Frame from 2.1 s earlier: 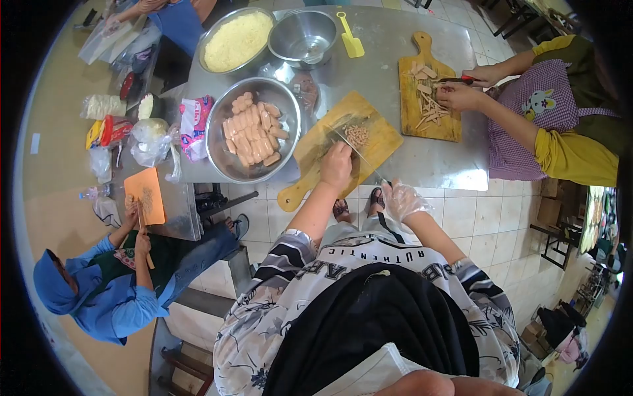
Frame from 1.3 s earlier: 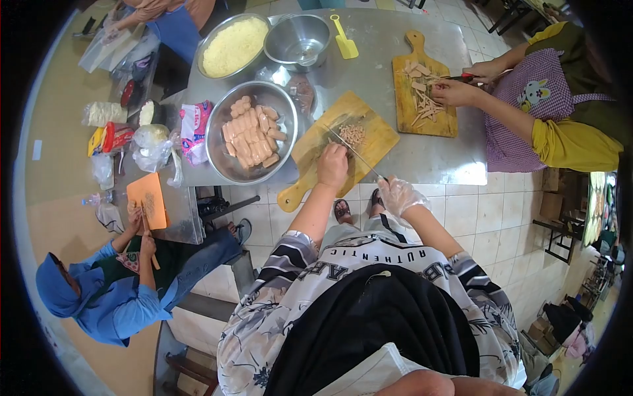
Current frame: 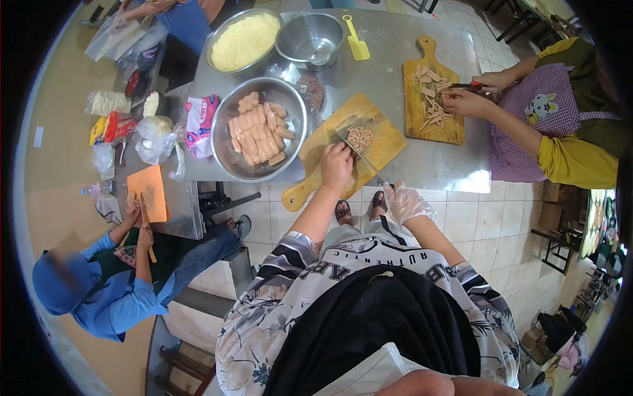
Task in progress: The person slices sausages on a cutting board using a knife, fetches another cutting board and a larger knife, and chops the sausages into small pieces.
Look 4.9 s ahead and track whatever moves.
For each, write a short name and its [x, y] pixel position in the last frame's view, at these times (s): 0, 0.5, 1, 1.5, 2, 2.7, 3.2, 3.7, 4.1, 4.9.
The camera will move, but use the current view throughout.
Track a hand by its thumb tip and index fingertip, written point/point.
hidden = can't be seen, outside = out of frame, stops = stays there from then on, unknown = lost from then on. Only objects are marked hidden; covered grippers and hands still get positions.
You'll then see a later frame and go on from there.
large kitchen knife with black handle: [361, 157] [361, 154] [360, 155] [359, 162] [357, 163] [357, 168] [353, 163] [351, 160] [351, 164] [393, 178]
left hand: [349, 155]/[350, 148] [350, 153]/[351, 151] [350, 154]/[350, 152] [347, 158]/[348, 156] [345, 157]/[346, 156] [344, 159]/[344, 159] [343, 160]/[342, 161] [343, 164]/[341, 161] [342, 161]/[340, 160] [365, 170]/[362, 142]
right hand: [387, 187]/[397, 191] [384, 184]/[392, 187] [383, 186]/[391, 188] [382, 192]/[392, 194] [380, 195]/[389, 197] [380, 197]/[389, 200] [378, 195]/[387, 196] [376, 195]/[384, 194] [375, 198]/[382, 197] [416, 212]/[429, 206]

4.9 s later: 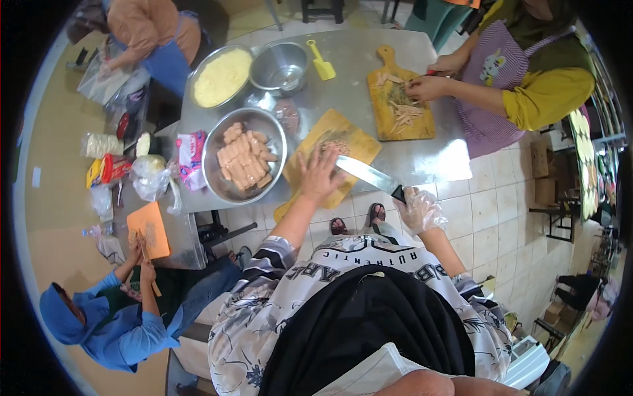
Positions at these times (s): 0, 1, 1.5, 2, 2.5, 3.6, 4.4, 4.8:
large kitchen knife with black handle: [370, 175] [454, 157] [451, 153] [411, 160] [343, 174] [331, 167] [337, 168] [345, 170]
bunch of sausage strips: [405, 115] [417, 109] [416, 96] [341, 117] [315, 167] [311, 177] stops
handful of sausage pieces: hidden hidden hidden hidden hidden [253, 141] [254, 126] [358, 91]
left hand: [344, 174]/[336, 150] [414, 120]/[413, 109] [413, 101]/[411, 94] [343, 121]/[339, 117] [313, 173]/[307, 166] [286, 161]/[280, 145] [262, 129]/[260, 122] [362, 93]/[360, 84]
right hand: [398, 201]/[409, 194] [479, 182]/[483, 180] [479, 176]/[482, 174] [441, 184]/[443, 181] [375, 194]/[380, 202] [363, 188]/[368, 189] [367, 188]/[370, 191] [369, 181]/[373, 187]

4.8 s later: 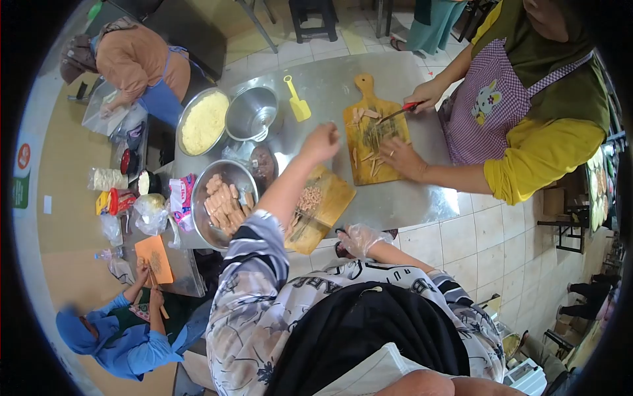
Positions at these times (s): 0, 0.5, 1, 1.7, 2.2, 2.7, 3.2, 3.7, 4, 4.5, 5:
large kitchen knife with black handle: [318, 223] [318, 221] [317, 219] [309, 220] [306, 227] [307, 226] [306, 226] [304, 226] [301, 226] [305, 220] [308, 227]
handful of sausage pieces: [332, 136] [364, 120] [372, 120] stops
left hand: [334, 141]/[333, 130] [370, 130]/[373, 114] [285, 173]/[284, 167] [301, 226]/[295, 217] [299, 224]/[297, 218] [299, 224]/[299, 222] stops
right hand: [341, 235]/[347, 238] [343, 232]/[350, 234] [345, 235]/[351, 237] [336, 245]/[346, 245] [336, 252]/[347, 250] [334, 252]/[346, 248] [330, 250]/[342, 247] [328, 250]/[340, 246] [327, 250]/[339, 247] [330, 244]/[339, 242] [334, 251]/[348, 250]

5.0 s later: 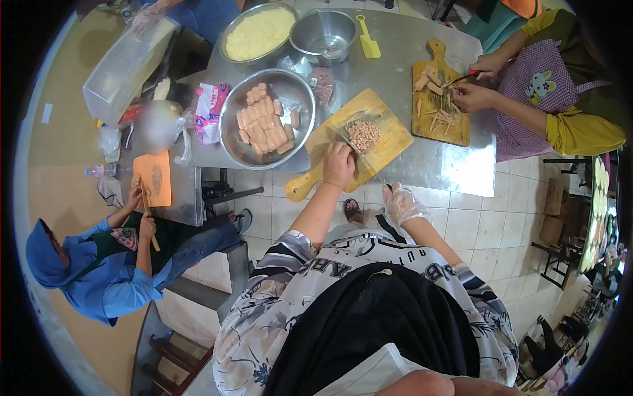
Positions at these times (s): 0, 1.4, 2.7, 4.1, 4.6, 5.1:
large kitchen knife with black handle: [359, 156] [356, 159] [362, 169] [353, 154] stops
right hand: [384, 188]/[394, 192] [378, 186]/[385, 186] [385, 197]/[392, 200] [373, 180]/[383, 182] [375, 182]/[384, 186] [377, 185]/[385, 190]

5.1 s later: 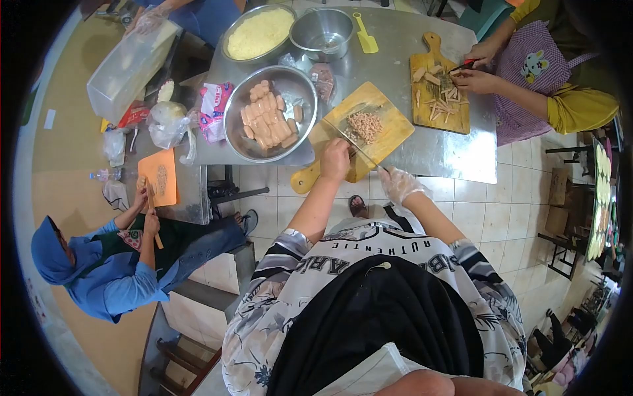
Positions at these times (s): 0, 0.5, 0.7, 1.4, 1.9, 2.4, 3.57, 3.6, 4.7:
left hand: [345, 148]/[347, 148] [349, 152]/[350, 148] [346, 154]/[349, 149] [338, 139]/[336, 137] [351, 141]/[346, 131] [351, 138]/[348, 131] [347, 139]/[344, 131] [348, 140]/[345, 132] [342, 144]/[343, 143]

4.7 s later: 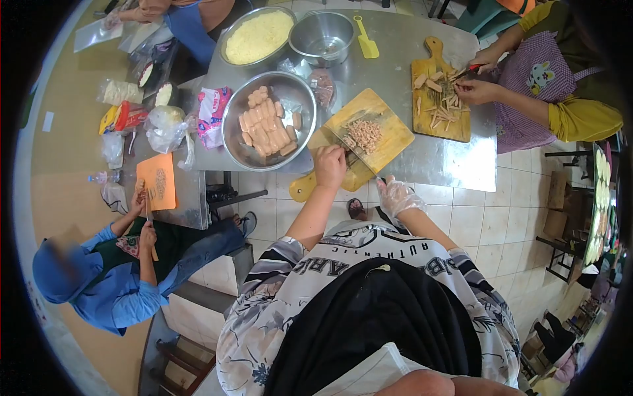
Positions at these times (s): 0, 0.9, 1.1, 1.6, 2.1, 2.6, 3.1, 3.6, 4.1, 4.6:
large kitchen knife with black handle: [355, 155] [349, 161] [346, 157] [351, 155] [347, 161] [358, 169] [365, 172] [354, 168] [353, 167] [379, 148]
left hand: [342, 153]/[342, 151] [340, 157]/[340, 155] [341, 156]/[340, 154] [342, 154]/[341, 152] [337, 155]/[338, 153] [336, 153]/[338, 151] [334, 156]/[336, 153] [338, 154]/[336, 153] [335, 153]/[330, 150] [347, 141]/[341, 133]
right hand: [381, 183]/[390, 185] [380, 190]/[391, 192] [376, 186]/[386, 188] [379, 185]/[388, 187] [378, 189]/[389, 191] [377, 197]/[381, 193] [379, 193]/[386, 199] [376, 192]/[383, 193] [379, 189]/[388, 193] [402, 175]/[405, 193]

